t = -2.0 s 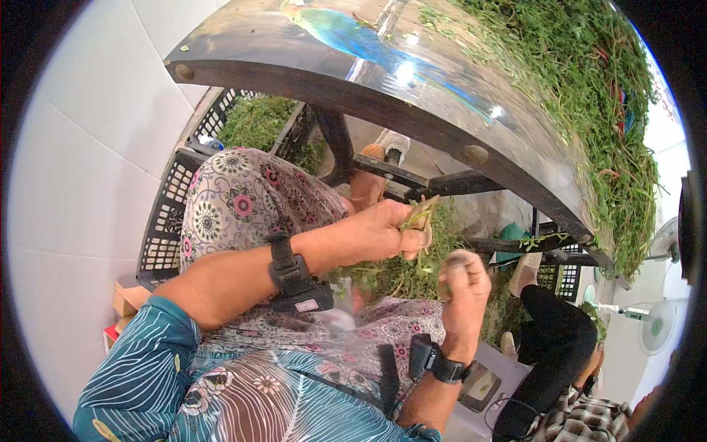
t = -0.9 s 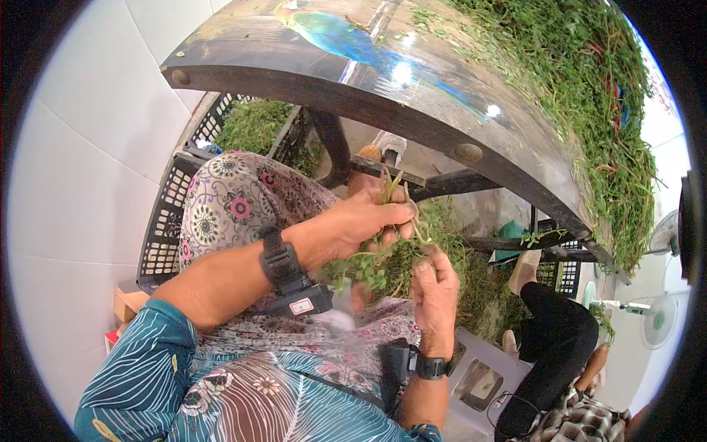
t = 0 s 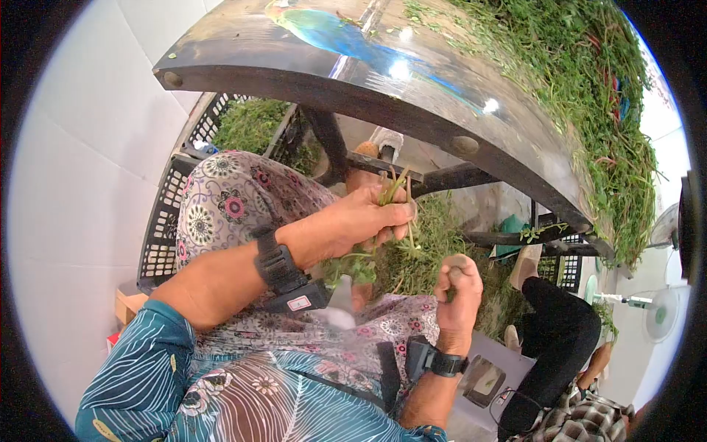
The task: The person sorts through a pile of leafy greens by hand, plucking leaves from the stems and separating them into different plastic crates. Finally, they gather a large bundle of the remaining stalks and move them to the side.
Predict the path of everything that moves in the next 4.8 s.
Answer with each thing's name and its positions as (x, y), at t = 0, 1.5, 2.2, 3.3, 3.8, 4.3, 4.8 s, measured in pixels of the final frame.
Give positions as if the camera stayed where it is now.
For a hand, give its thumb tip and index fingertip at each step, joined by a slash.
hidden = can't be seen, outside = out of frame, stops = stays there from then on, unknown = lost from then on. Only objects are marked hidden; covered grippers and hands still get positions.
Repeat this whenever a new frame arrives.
bunch of leafy stems: (392, 210) (404, 224) (391, 218) (395, 211) (398, 213) (394, 211) (389, 216)
left hand: (414, 213)/(401, 225) (415, 233)/(414, 241) (415, 217)/(413, 234) (423, 231)/(424, 235) (424, 234)/(423, 240) (416, 227)/(412, 232) (415, 203)/(400, 230)
right hand: (453, 266)/(450, 258) (481, 280)/(478, 266) (424, 206)/(412, 204) (437, 259)/(435, 253) (411, 263)/(408, 250) (411, 263)/(406, 253) (479, 251)/(468, 252)

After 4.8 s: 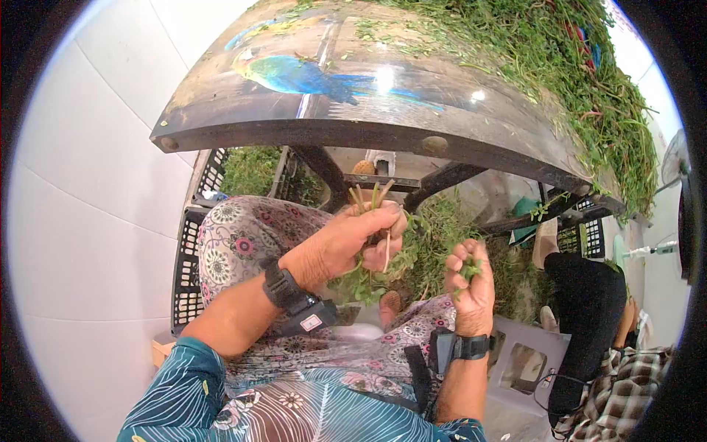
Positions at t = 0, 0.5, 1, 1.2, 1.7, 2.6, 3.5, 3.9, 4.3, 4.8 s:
bunch of leafy stems: (378, 227) (379, 236) (377, 230) (382, 231) (387, 233) (400, 236) (398, 229) (396, 226) (388, 215) (387, 215)
handful of plucked leaves: (470, 270) (423, 253) (472, 258) (448, 273) (429, 254) (427, 285) (450, 276) (420, 269) (410, 294) (466, 273)
left hand: (398, 209)/(390, 236) (402, 214)/(391, 240) (395, 212)/(397, 235) (401, 214)/(410, 233) (400, 215)/(410, 225) (412, 252)/(422, 243) (405, 235)/(398, 237) (406, 234)/(398, 237) (399, 219)/(392, 226) (398, 216)/(393, 222)
right hand: (480, 240)/(470, 244) (414, 256)/(409, 252) (473, 247)/(473, 238) (453, 248)/(444, 247) (424, 246)/(417, 246) (428, 270)/(414, 268) (454, 242)/(444, 253) (414, 257)/(405, 262) (413, 278)/(405, 284) (474, 259)/(471, 256)

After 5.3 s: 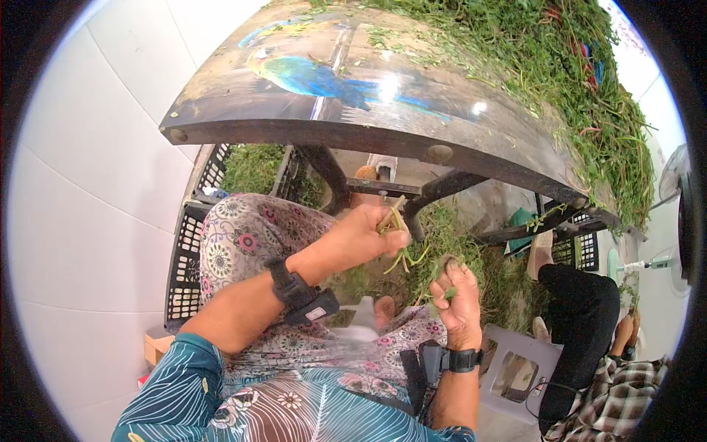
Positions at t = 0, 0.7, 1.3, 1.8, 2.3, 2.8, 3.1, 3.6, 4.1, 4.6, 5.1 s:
forked bare green stem: hidden hidden hidden hidden hidden hidden hidden hidden (425, 248) (514, 203) (525, 158)
handful of plucked leaves: (450, 290) (418, 276) (422, 270) (423, 269) (423, 269) (424, 269) (424, 268) (423, 269) (435, 264) hidden hidden
left hand: (405, 239)/(399, 243) (412, 259)/(406, 261) (414, 249)/(411, 253) (411, 262)/(411, 258) (412, 256)/(410, 257) (410, 255)/(410, 258) (411, 255)/(408, 258) (411, 253)/(408, 257) (411, 248)/(413, 256) stops
right hand: (451, 265)/(444, 256) (406, 278)/(402, 272) (410, 273)/(407, 268) (411, 271)/(408, 267) (411, 272)/(405, 266) (411, 270)/(405, 269) (411, 270)/(406, 270) (411, 270)/(406, 270) (425, 264)/(419, 263) (509, 214)/(501, 218) (524, 169)/(522, 180)

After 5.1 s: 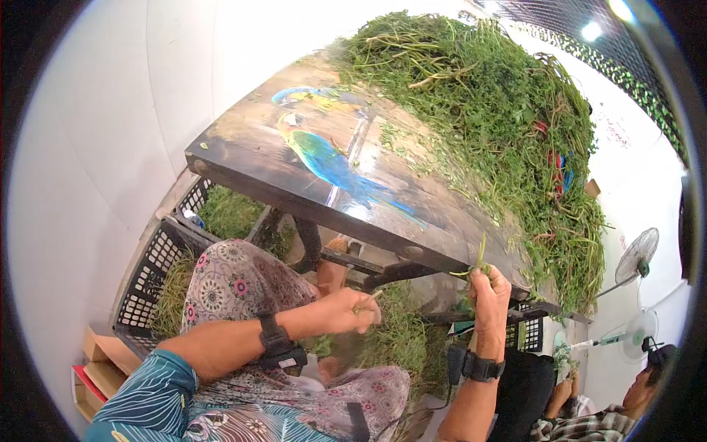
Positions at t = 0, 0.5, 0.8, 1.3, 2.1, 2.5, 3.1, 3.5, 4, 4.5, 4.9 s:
bunch of leafy stems: (362, 305) (362, 308) (363, 310) (349, 297) (356, 303) (364, 309) (367, 314) stops
forked bare green stem: (478, 264) (492, 244) (491, 233) (483, 235) stops
handful of plucked leaves: hidden hidden hidden (502, 265) (367, 322) (377, 324) (382, 322) (392, 323) stops
left hand: (377, 319)/(374, 323) (376, 320)/(373, 324) (377, 321)/(375, 326) (371, 287)/(376, 304) (374, 295)/(382, 307) (375, 313)/(387, 311) (375, 310)/(382, 313) (377, 316)/(381, 314) (378, 310)/(379, 317) stops
right hand: (476, 270)/(473, 279) (497, 248)/(505, 258) (493, 241)/(497, 241) (505, 263)/(503, 254) (355, 319)/(359, 310) (365, 315)/(362, 312) (378, 319)/(375, 319) (387, 318)/(382, 317) (381, 324)/(376, 323) stops

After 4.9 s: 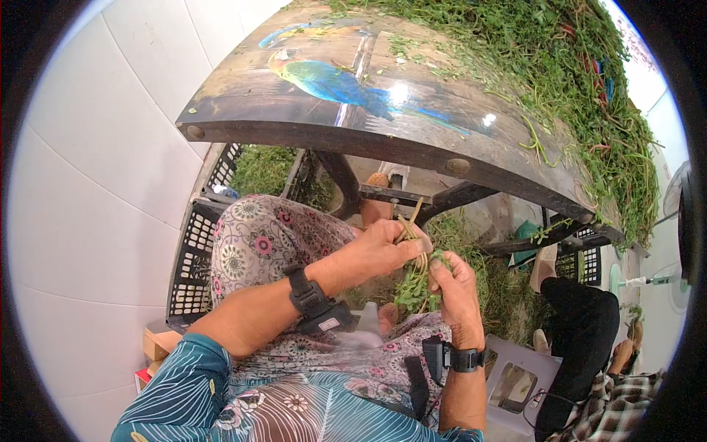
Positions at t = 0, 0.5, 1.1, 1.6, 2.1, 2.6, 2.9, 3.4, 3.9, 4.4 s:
bunch of leafy stems: (418, 252) (415, 249) (410, 248) (413, 247) (410, 243) (420, 238) (409, 219) (419, 250) (387, 231) (393, 232)
handful of plucked leaves: (442, 264) (476, 277) (430, 260) (435, 258) (431, 265) (439, 255) (448, 277) (430, 292) (470, 288) (413, 278)
left hand: (422, 246)/(424, 252) (422, 234)/(425, 243) (425, 234)/(425, 244) (422, 247)/(417, 253) (427, 244)/(425, 249) (431, 254)/(430, 255) (422, 235)/(417, 249) (430, 266)/(415, 282) (400, 211)/(413, 226) (412, 223)/(430, 234)
right hand: (433, 262)/(427, 263) (488, 245)/(478, 252) (421, 260)/(413, 265) (427, 260)/(420, 262) (420, 264)/(415, 255) (430, 252)/(417, 249) (461, 255)/(454, 251) (433, 251)/(429, 250) (475, 252)/(470, 242) (398, 264)/(403, 249)

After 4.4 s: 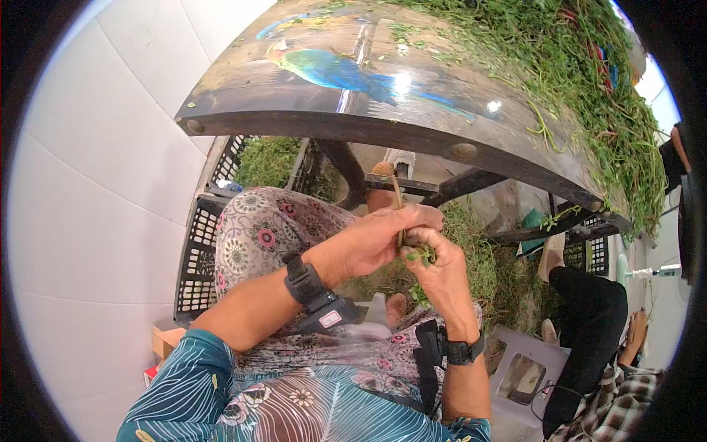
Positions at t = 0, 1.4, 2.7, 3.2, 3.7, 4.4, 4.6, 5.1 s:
bunch of leafy stems: (400, 221) (404, 226) (431, 245) (433, 235) (429, 240) (431, 230) (430, 230) (419, 221)
handful of plucked leaves: (421, 267) (423, 270) (464, 275) (445, 275) (446, 282) (445, 278) (439, 275) (462, 271)
left hand: (419, 211)/(438, 222) (429, 219)/(438, 221) (427, 248)/(429, 249) (427, 246)/(431, 245) (429, 247)/(428, 251) (429, 240)/(429, 252) (429, 241)/(428, 254) (420, 222)/(424, 234)
right hand: (406, 253)/(410, 238) (415, 260)/(417, 241) (464, 234)/(457, 229) (431, 258)/(435, 248) (442, 257)/(440, 247) (433, 263)/(434, 247) (427, 268)/(428, 250) (476, 245)/(471, 237)

